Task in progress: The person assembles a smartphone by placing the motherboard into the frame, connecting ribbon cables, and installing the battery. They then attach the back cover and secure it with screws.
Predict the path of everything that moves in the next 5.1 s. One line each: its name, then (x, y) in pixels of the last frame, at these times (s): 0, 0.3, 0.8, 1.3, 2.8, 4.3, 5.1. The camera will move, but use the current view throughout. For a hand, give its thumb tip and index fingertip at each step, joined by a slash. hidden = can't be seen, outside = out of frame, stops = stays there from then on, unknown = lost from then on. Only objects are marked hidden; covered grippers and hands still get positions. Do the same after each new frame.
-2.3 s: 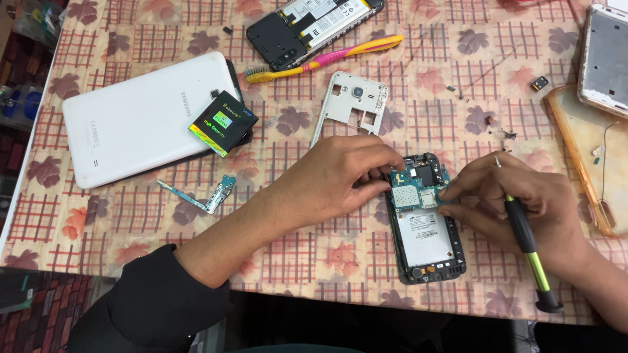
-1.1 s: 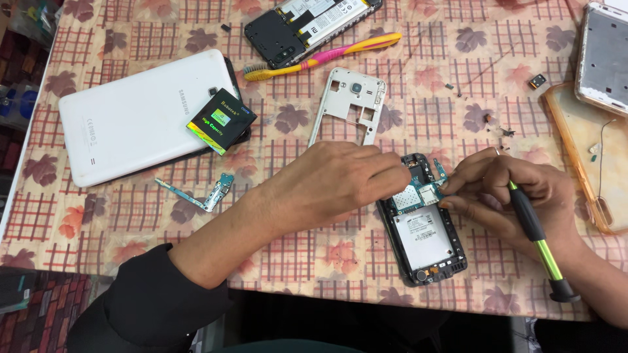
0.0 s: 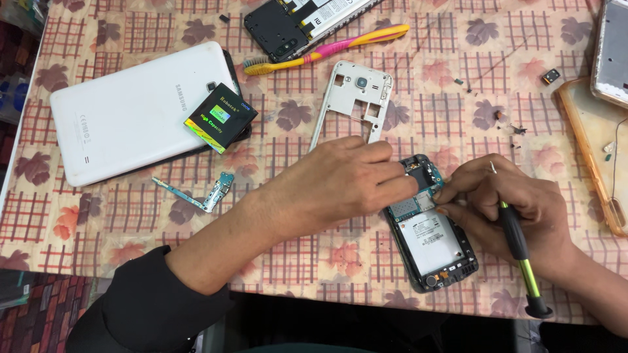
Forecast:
blue phone motherboard: (415, 198) (425, 196) (421, 196) (422, 196) (431, 196) (425, 200) (422, 203)
left hand: (385, 196)/(397, 188) (392, 191)/(380, 194) (384, 182)/(380, 184) (384, 188)/(380, 190) (395, 211)/(383, 212) (384, 207)/(379, 207) (379, 202)/(389, 193)
right hand: (447, 212)/(497, 216) (451, 217)/(505, 222) (452, 217)/(501, 224) (450, 218)/(498, 223) (450, 219)/(487, 222) (447, 224)/(477, 224) (450, 222)/(477, 220)

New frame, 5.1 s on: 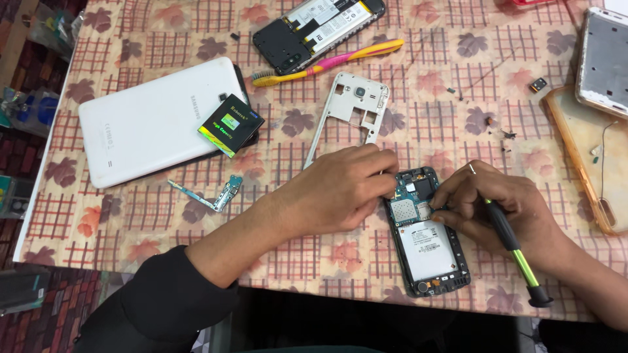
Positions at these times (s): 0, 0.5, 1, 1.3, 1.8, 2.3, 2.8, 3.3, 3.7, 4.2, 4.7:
left hand: (372, 201)/(380, 192) (372, 202)/(386, 193) (371, 202)/(376, 198) (377, 201)/(372, 202) (374, 199)/(384, 192) (377, 199)/(389, 190) (374, 199)/(389, 190) (375, 199)/(393, 194) (377, 201)/(388, 189) (375, 197)/(390, 188) (376, 201)/(389, 195)

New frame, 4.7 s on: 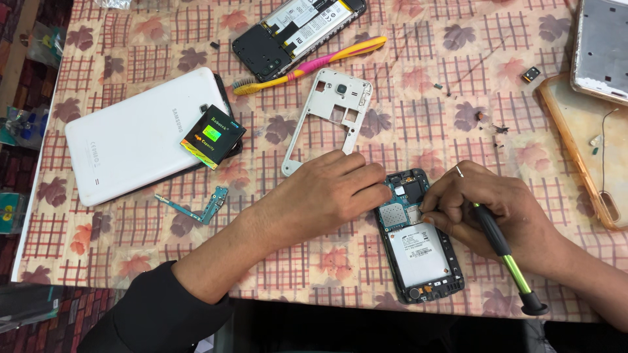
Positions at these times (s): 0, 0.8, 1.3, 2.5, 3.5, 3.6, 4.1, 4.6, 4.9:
left hand: (366, 204)/(378, 196) (367, 208)/(373, 200) (367, 212)/(375, 205) (355, 206)/(376, 202) (365, 219)/(372, 213) (365, 216)/(374, 211) (369, 220)/(373, 207) (368, 219)/(369, 217) (361, 224)/(373, 208)
right hand: (435, 224)/(462, 220) (435, 226)/(463, 220) (435, 226)/(463, 220) (435, 221)/(459, 217) (426, 230)/(456, 221) stops

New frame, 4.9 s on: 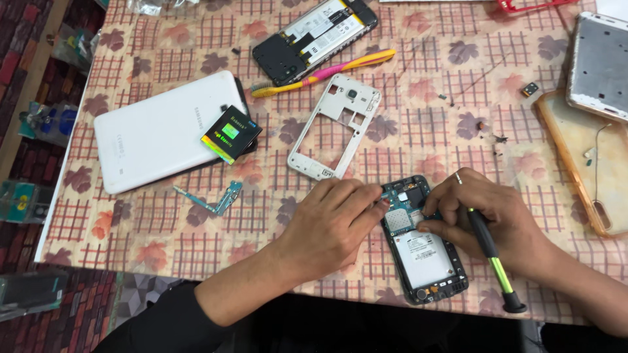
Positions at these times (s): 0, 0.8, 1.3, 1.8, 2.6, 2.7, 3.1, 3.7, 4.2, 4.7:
black and green screwdriver: (486, 241) (498, 237) (491, 239) (458, 223) (569, 240) (568, 237) (501, 284) (507, 297) (541, 307) (520, 296)
L-shaped blue circuit board: (217, 204) (217, 204) (223, 210) (377, 236) (472, 196) (469, 191) (447, 209) (447, 239) (451, 272) (433, 256)
left hand: (366, 219)/(378, 204) (247, 158)/(258, 144) (219, 231)/(206, 213) (348, 244)/(340, 232) (448, 195)/(453, 187) (439, 180)/(451, 175) (436, 169)/(448, 170) (443, 221)/(455, 212) (444, 224)/(463, 210) (440, 207)/(461, 198)
right hand: (428, 231)/(455, 222) (436, 216)/(468, 219) (427, 233)/(453, 223) (413, 224)/(433, 208) (478, 197)/(529, 211) (483, 195)/(529, 210) (450, 246)/(478, 252) (437, 287)/(486, 277) (454, 303)/(515, 291) (444, 283)/(485, 278)

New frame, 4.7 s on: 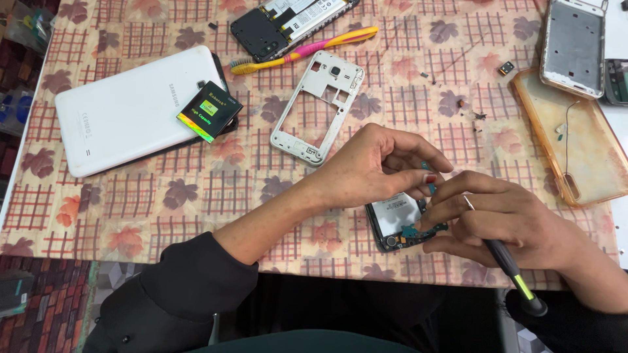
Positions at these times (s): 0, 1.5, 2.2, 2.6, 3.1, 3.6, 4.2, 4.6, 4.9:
black and green screwdriver: (503, 257) (507, 250) (486, 256) (493, 255) (516, 229) (494, 231) stops
black phone chassis with white label: (394, 204) (394, 204) (394, 204) (394, 204) (394, 204) (391, 189) stops
left hand: (425, 177)/(445, 167) (415, 186)/(430, 182) (406, 186)/(416, 186) (403, 185)/(416, 185) (377, 195)/(390, 172) (394, 260)/(398, 232) (397, 253)/(390, 239) (402, 261)/(391, 253) (410, 254)/(397, 250)
right hand: (430, 251)/(470, 243) (441, 252)/(483, 237) (428, 252)/(467, 240) (428, 250)/(467, 241) (444, 215)/(488, 216) (430, 227)/(468, 220) (431, 234)/(465, 228) stops

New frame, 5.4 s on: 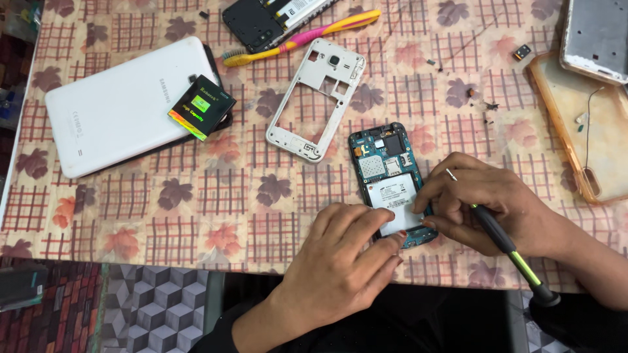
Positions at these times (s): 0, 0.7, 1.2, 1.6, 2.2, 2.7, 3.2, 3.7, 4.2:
black and green screwdriver: (498, 235) (495, 246) (483, 269) (481, 277) (483, 285) (481, 290) (483, 269) (482, 282) (484, 293)
L-shaped blue circuit board: (423, 232) (417, 235) (410, 232) (407, 234) (411, 232) (413, 229) (412, 226) (410, 229) (416, 226)
left hand: (396, 266)/(396, 239) (391, 265)/(395, 236) (389, 265)/(391, 237) (387, 263)/(390, 236) (384, 253)/(390, 236) (388, 253)/(391, 236) (384, 251)/(388, 235) (378, 255)/(386, 229) (363, 228)/(363, 203)
right hand: (432, 230)/(465, 224) (431, 243)/(461, 232) (420, 255)/(440, 249) (419, 251)/(434, 245) (421, 249)/(435, 248) (422, 254)/(449, 253) (417, 240)/(441, 244) (423, 252)/(436, 249) (427, 261)/(454, 256)

